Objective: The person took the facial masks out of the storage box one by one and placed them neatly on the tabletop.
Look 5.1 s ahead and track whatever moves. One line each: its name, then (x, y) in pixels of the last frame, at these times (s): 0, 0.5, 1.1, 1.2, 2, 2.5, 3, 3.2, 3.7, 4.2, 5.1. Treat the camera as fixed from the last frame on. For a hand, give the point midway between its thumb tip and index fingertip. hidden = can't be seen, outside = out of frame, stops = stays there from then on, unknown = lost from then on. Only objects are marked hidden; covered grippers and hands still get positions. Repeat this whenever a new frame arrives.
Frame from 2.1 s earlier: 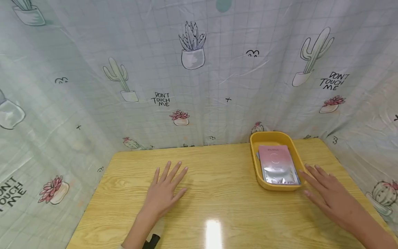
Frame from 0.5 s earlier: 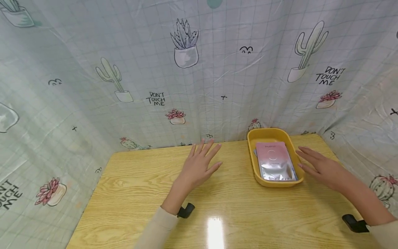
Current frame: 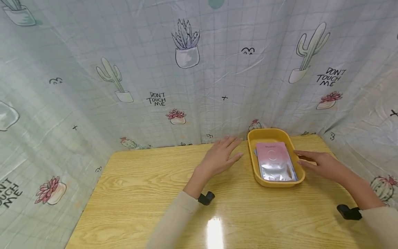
pink and silver facial mask packet: (275, 161) (275, 161) (275, 161) (275, 161) (276, 163) (276, 162) (277, 160) (278, 160) (281, 160) (275, 147) (212, 139)
left hand: (242, 147) (261, 142) (278, 144) (277, 145) (278, 146) (280, 143) (266, 152) (265, 156) (270, 154) (258, 142) (199, 138)

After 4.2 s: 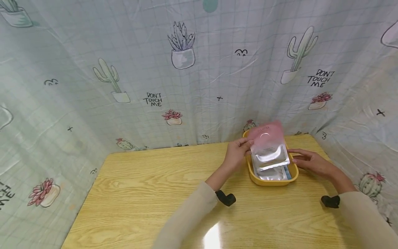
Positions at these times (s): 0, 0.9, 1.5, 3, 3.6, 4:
pink and silver facial mask packet: (269, 145) (208, 138) (191, 146) (168, 160) stops
left hand: (253, 141) (194, 138) (177, 142) (156, 154) stops

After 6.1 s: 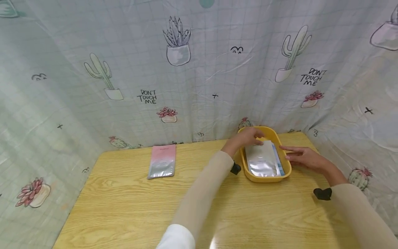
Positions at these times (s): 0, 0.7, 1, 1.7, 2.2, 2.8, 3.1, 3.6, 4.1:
cream and silver facial mask packet: (261, 159) (262, 158) (263, 159) (264, 155) (266, 156) (269, 155) (265, 150) (235, 136) (212, 140)
left hand: (263, 140) (262, 143) (264, 143) (266, 139) (254, 157) (253, 158) (250, 154) (225, 139) (201, 144)

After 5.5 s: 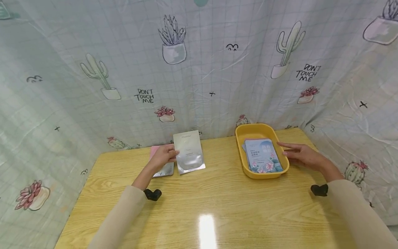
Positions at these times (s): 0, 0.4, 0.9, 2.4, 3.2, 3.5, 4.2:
left hand: (175, 154) (174, 156) (175, 156) (192, 142) (219, 138) (231, 137) (252, 135)

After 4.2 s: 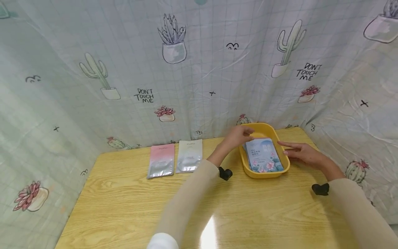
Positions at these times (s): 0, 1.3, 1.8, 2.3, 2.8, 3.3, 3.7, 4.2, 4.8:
blue floral facial mask packet: (264, 156) (265, 155) (265, 155) (266, 155) (267, 155) (268, 155) (268, 154) (269, 150) (266, 145)
left hand: (253, 135) (259, 141) (255, 144) (259, 140) (259, 143) (264, 152) (261, 155) (260, 151) (251, 149)

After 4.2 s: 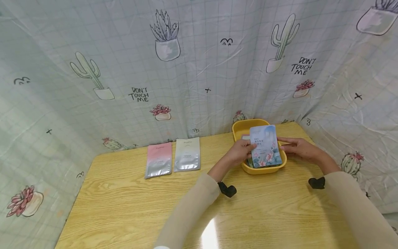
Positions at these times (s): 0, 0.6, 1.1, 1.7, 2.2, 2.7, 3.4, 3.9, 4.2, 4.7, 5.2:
blue floral facial mask packet: (266, 146) (262, 141) (260, 141) (223, 133) (215, 136) (213, 139) (213, 145) (216, 150) stops
left hand: (257, 147) (248, 146) (245, 145) (207, 140) (205, 141) (204, 139) (206, 144) (202, 149) stops

